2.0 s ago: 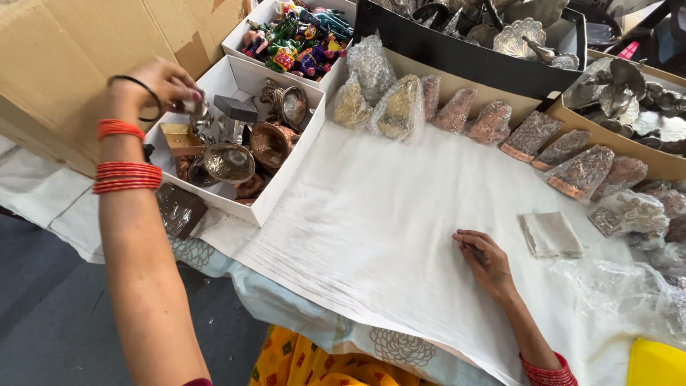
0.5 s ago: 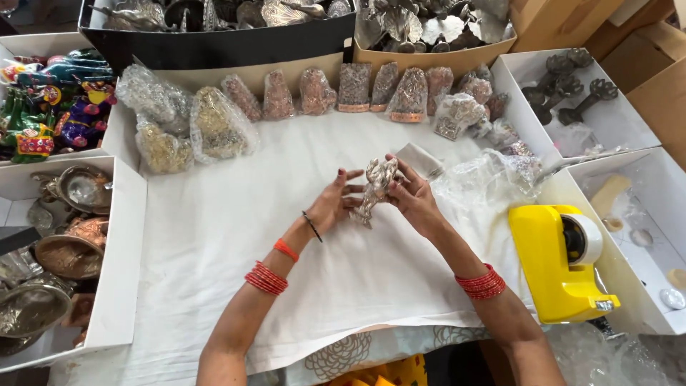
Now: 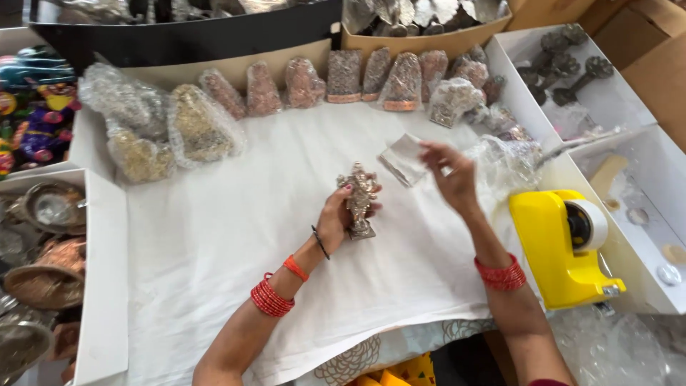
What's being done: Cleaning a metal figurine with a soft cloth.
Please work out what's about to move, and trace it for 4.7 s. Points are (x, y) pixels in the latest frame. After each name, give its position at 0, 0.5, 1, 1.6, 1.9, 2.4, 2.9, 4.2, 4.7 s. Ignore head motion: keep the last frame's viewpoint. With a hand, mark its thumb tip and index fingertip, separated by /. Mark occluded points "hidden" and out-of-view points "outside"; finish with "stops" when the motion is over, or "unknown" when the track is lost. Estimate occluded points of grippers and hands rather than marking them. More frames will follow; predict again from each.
silver Ganesha figurine: (359, 200) (359, 212) (360, 208) (364, 219) (362, 214) (362, 207) stops
small white cloth: (405, 159) (401, 157) (409, 155) (362, 200) (374, 201) (374, 195) (370, 194) (365, 203) (371, 199)
left hand: (351, 187)/(373, 178) (343, 189)/(369, 180) (335, 183)/(367, 181) (334, 196)/(359, 177) (347, 195)/(364, 180) (355, 189)/(366, 175) (352, 188)/(365, 175) (343, 186)/(354, 174) (343, 187)/(356, 174)
right hand: (430, 159)/(423, 143) (409, 163)/(426, 130) (417, 163)/(430, 156) (370, 208)/(362, 189) (384, 197)/(370, 191) (378, 197)/(373, 187) (373, 196)/(368, 187) (371, 203)/(373, 199) (373, 204)/(376, 201)

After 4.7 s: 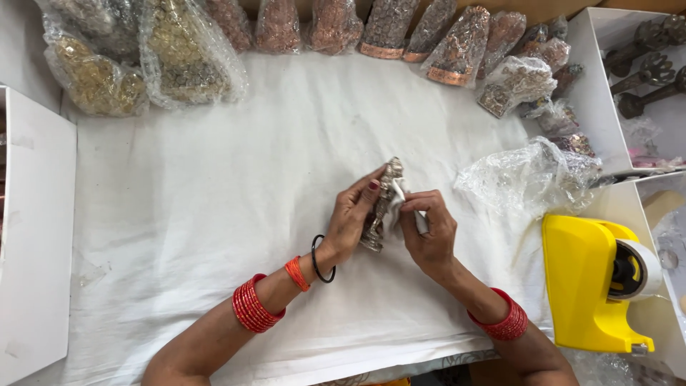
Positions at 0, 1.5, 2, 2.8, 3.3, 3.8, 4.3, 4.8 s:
silver Ganesha figurine: (382, 204) (380, 203) (382, 203) (389, 218) (387, 202) stops
small white cloth: (399, 199) (393, 205) (396, 205) (412, 187) (429, 192) (412, 196) stops
left hand: (371, 180)/(387, 163) (373, 181)/(388, 165) (376, 182)/(391, 168) (392, 199)/(407, 188) (376, 180)/(390, 164) (382, 188)/(392, 167) (382, 187)/(388, 162) (386, 190)/(393, 166)
right hand: (400, 206)/(405, 205) (402, 207)/(406, 205) (405, 207)/(412, 203) (416, 197)/(422, 191) (446, 193)/(433, 183) (397, 219)/(415, 198) (408, 209)/(402, 203) (411, 210)/(411, 198)

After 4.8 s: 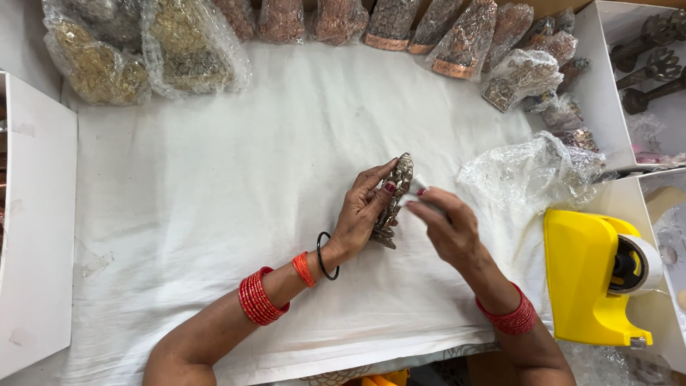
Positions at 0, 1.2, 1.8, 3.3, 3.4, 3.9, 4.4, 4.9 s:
silver Ganesha figurine: (393, 200) (393, 196) (392, 203) (334, 210) (330, 206) (338, 204) (340, 211) (340, 210)
small white cloth: (415, 192) (397, 198) (410, 186) (337, 173) (332, 185) (342, 193) (349, 168) (353, 172)
left hand: (390, 185)/(397, 162) (390, 182)/(394, 158) (390, 185)/(396, 165) (322, 185)/(333, 173) (317, 183)/(330, 171) (326, 185)/(336, 172) (331, 186)/(342, 173) (332, 186)/(342, 175)
right hand: (415, 206)/(415, 194) (399, 219)/(397, 217) (408, 202)/(407, 199) (350, 194)/(335, 188) (349, 201)/(333, 196) (348, 212)/(341, 208) (365, 184)/(355, 182) (358, 197)/(350, 194)

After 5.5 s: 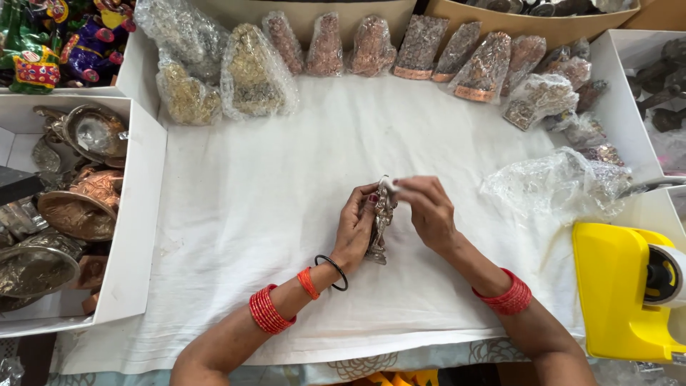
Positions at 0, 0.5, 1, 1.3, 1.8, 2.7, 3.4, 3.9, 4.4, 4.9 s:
small white cloth: (390, 187) (391, 191) (391, 192) (389, 202) (387, 198) (398, 184) (413, 190) (404, 195) (414, 190) (413, 193)
left hand: (374, 195)/(383, 185) (375, 195)/(385, 187) (376, 197)/(385, 185) (374, 197)/(383, 188) (372, 197)/(384, 188) (379, 200)/(391, 192) (384, 205)/(396, 189) (367, 194)/(393, 195) stops
right hand: (400, 200)/(394, 197) (402, 205)/(394, 202) (402, 209)/(393, 204) (388, 230)/(385, 225) (393, 214)/(383, 211) (405, 205)/(395, 197) (409, 194)/(404, 179) (398, 205)/(394, 192) (407, 200)/(405, 187) (407, 198)/(406, 188)

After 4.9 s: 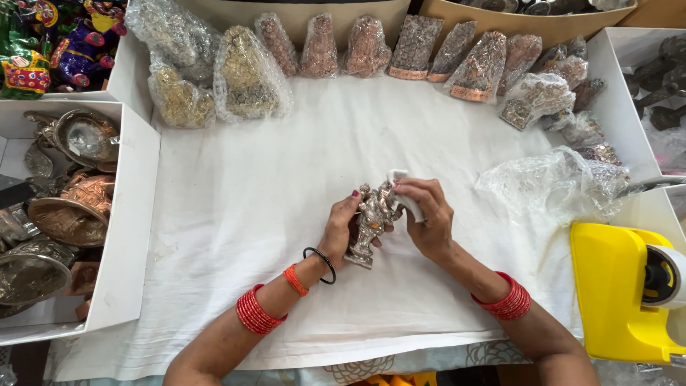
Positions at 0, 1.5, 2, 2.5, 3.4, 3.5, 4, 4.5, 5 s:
silver Ganesha figurine: (372, 221) (365, 219) (365, 215) (362, 210) (364, 206) (360, 204) (357, 201) (358, 200) (367, 200)
small white cloth: (405, 193) (396, 187) (395, 184) (393, 189) (369, 221) (374, 209) (370, 218) (366, 235) (360, 238)
left hand: (356, 191)/(381, 198) (350, 184)/(373, 192) (347, 183)/(370, 190) (341, 183)/(365, 189) (343, 188)/(359, 193) (337, 185)/(351, 191) (334, 184)/(348, 192) (338, 184)/(348, 193) (348, 186)/(353, 192)
right hand: (400, 198)/(397, 188) (396, 210)/(392, 203) (404, 208)/(388, 203) (396, 217)/(382, 210) (371, 232)/(360, 228) (387, 224)/(373, 216) (380, 227)/(367, 219) (371, 234)/(361, 227) (365, 249)/(354, 245)

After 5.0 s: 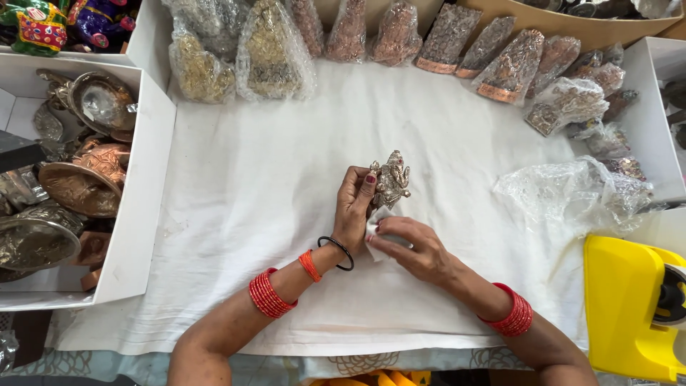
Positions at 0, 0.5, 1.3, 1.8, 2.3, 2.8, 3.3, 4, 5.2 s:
small white cloth: (378, 231) (379, 227) (397, 210) (386, 210) (384, 215) (401, 217) (412, 212) stops
right hand: (382, 242)/(372, 237) (377, 234)/(370, 233) (391, 223)/(382, 216) (389, 222)/(373, 214) (391, 226)/(372, 225) (410, 221)/(390, 219) (420, 215)/(402, 213) stops

